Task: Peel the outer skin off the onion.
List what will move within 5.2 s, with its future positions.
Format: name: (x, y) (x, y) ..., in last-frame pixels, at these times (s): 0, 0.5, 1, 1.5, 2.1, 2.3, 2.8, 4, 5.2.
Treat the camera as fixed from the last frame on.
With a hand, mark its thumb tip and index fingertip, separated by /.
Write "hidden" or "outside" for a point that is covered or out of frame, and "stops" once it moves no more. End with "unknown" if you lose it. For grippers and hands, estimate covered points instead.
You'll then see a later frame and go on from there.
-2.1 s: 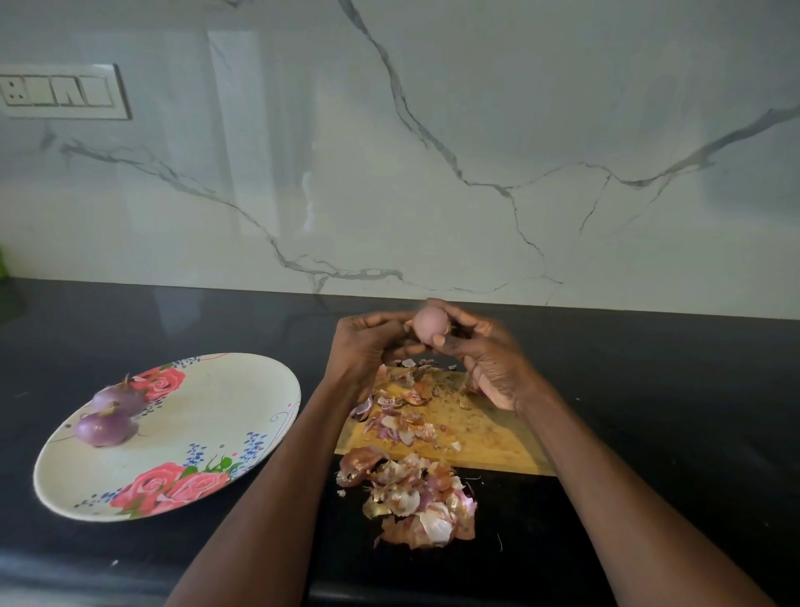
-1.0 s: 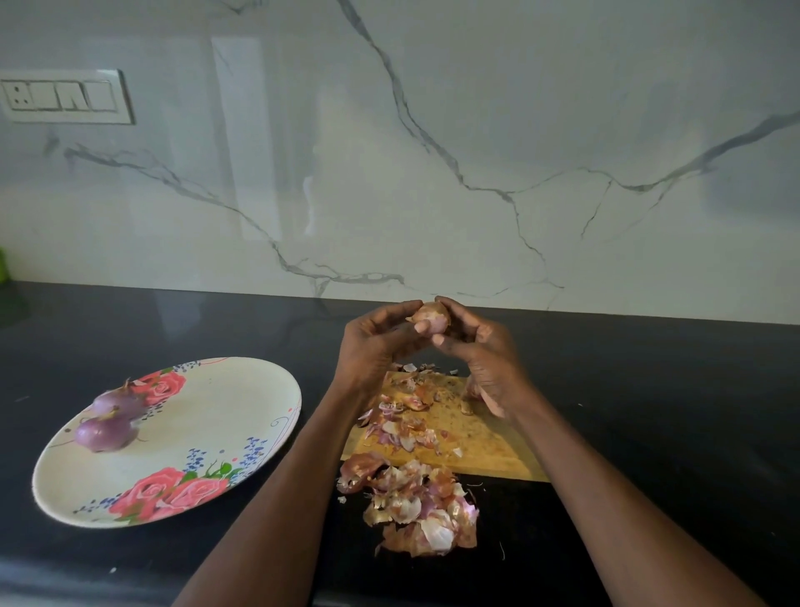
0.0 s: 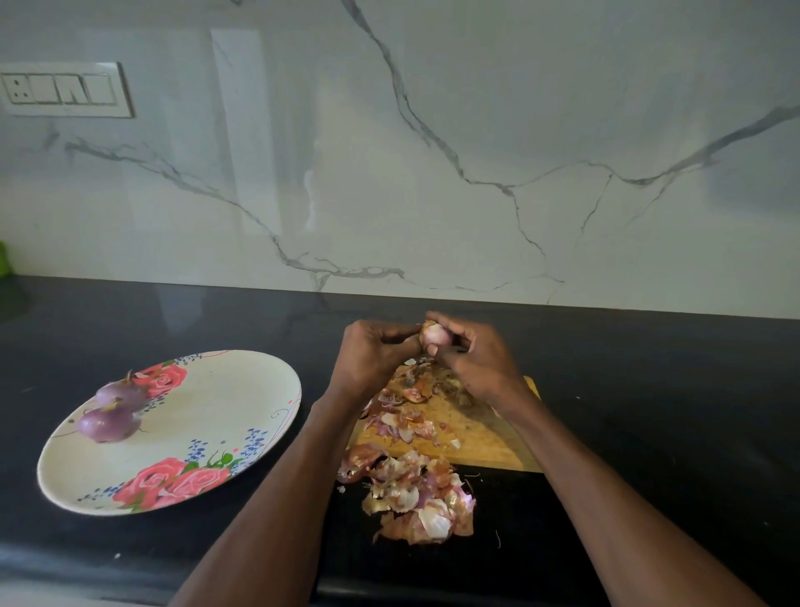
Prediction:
small red onion: (436, 335) (435, 338) (439, 324) (435, 324) (432, 325) (437, 318) (436, 321) (435, 322) (437, 315)
left hand: (427, 341)/(425, 328) (425, 338)/(424, 328) (406, 332)/(408, 319) (425, 330)/(426, 315) (426, 329)/(429, 311) (419, 330)/(427, 309) (422, 325)/(426, 310) (425, 325)/(430, 311) (402, 322)/(408, 320)
right hand: (426, 349)/(426, 312) (422, 351)/(420, 321) (432, 343)/(432, 310) (425, 343)/(429, 308) (421, 341)/(427, 311) (422, 338)/(433, 305) (426, 344)/(433, 309) (426, 339)/(432, 310) (445, 329)/(434, 306)

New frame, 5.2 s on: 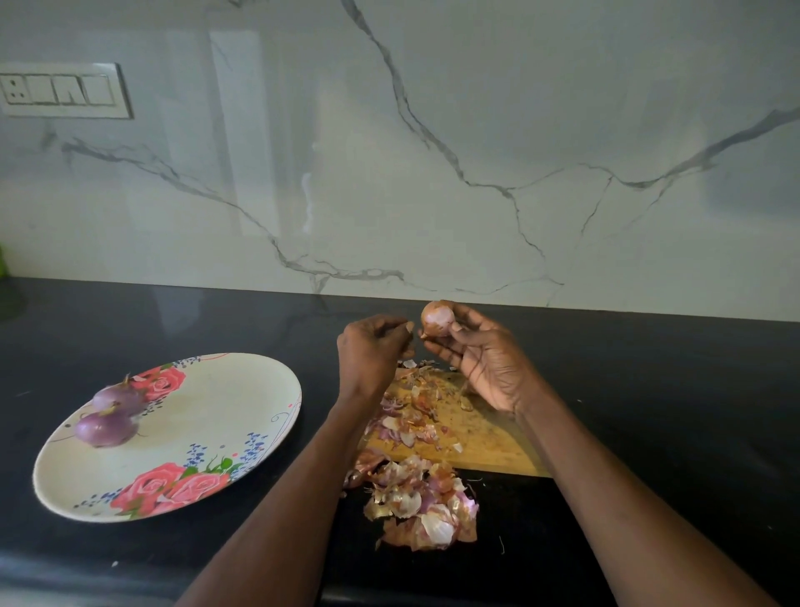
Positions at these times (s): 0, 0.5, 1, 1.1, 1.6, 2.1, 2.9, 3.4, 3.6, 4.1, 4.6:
small red onion: (438, 318) (434, 323) (435, 334) (436, 337) (436, 345) (431, 332) (434, 327) (435, 332) (435, 333) (438, 321) (432, 322)
left hand: (403, 325)/(409, 323) (419, 326)/(420, 311) (425, 335)/(422, 321) (424, 340)/(422, 326) (425, 346)/(422, 332) (402, 328)/(410, 325) (405, 313)/(407, 334) (419, 333)/(421, 327) (417, 334)/(419, 330) (397, 329)/(402, 310) (419, 328)/(416, 319)
right hand: (446, 332)/(435, 309) (441, 334)/(431, 305) (425, 345)/(429, 314) (427, 351)/(427, 319) (427, 354)/(426, 328) (431, 349)/(428, 320) (440, 343)/(431, 315) (438, 338)/(433, 312) (438, 340)/(431, 315) (441, 334)/(435, 305) (432, 347)/(439, 313)

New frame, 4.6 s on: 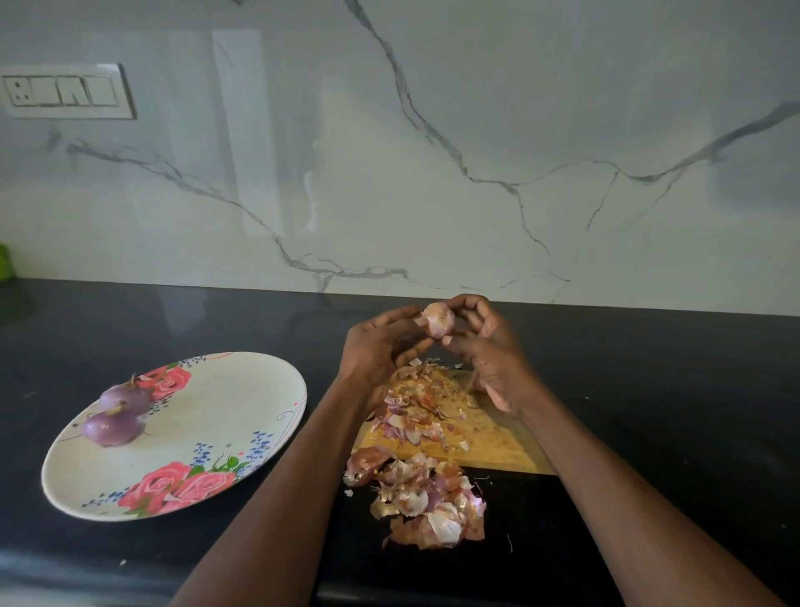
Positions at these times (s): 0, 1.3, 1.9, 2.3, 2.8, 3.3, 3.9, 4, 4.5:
left hand: (424, 326)/(422, 317) (433, 329)/(431, 309) (429, 327)/(425, 310) (413, 326)/(420, 314) (420, 326)/(427, 317) (421, 331)/(427, 331) (417, 325)/(417, 332) (409, 325)/(413, 334) (403, 326)/(407, 322)

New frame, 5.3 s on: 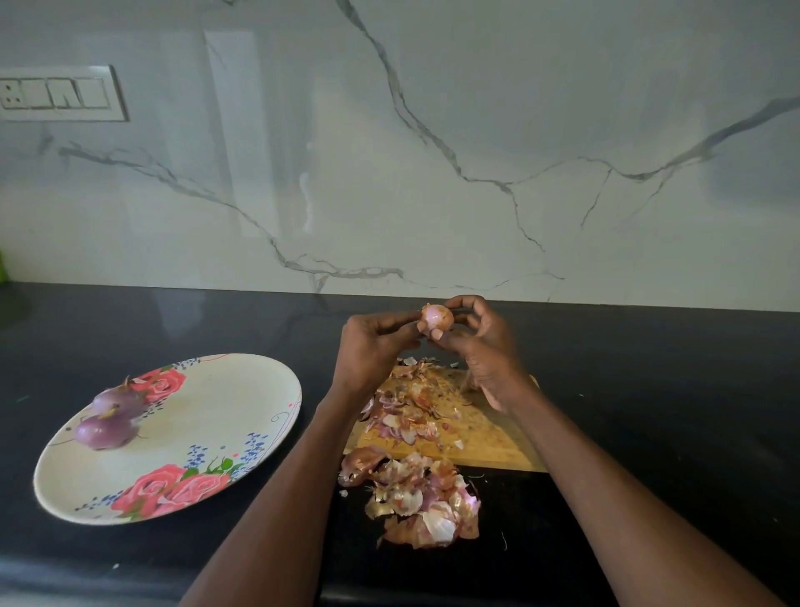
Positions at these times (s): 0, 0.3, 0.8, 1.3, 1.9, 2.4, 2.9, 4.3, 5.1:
left hand: (419, 324)/(420, 314) (410, 326)/(418, 320) (417, 328)/(419, 319) (409, 328)/(415, 329) (397, 317)/(405, 328) (426, 327)/(422, 309) (409, 320)/(414, 312) (422, 320)/(426, 312) (415, 322)/(422, 323)

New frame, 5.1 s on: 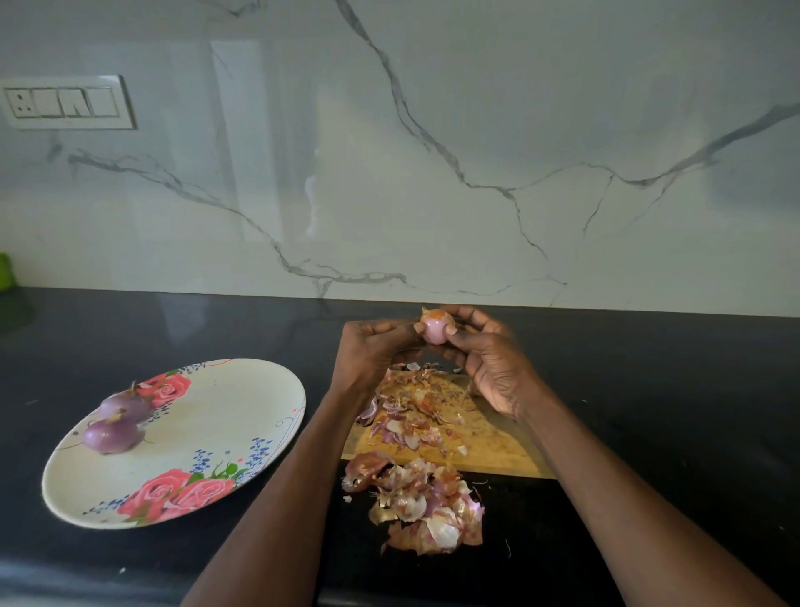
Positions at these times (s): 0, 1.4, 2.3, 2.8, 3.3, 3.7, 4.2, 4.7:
left hand: (418, 327)/(425, 329) (401, 326)/(414, 327) (397, 318)/(405, 320) (390, 328)/(397, 334) (419, 323)/(425, 308) (416, 320)/(423, 311) (411, 324)/(419, 318) (407, 322)/(418, 320)

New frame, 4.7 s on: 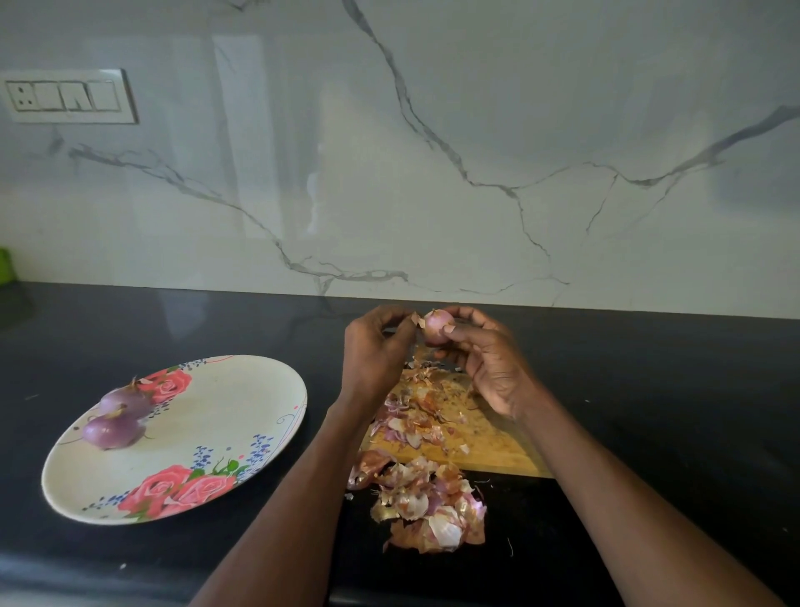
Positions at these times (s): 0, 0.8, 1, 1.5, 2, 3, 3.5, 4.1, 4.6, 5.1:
left hand: (410, 320)/(421, 318) (426, 323)/(432, 312) (426, 325)/(431, 317) (426, 329)/(431, 323) (412, 321)/(425, 324) (440, 354)/(445, 322) (428, 338)/(436, 319) (414, 320)/(427, 323) (409, 320)/(421, 316) (420, 320)/(425, 311)

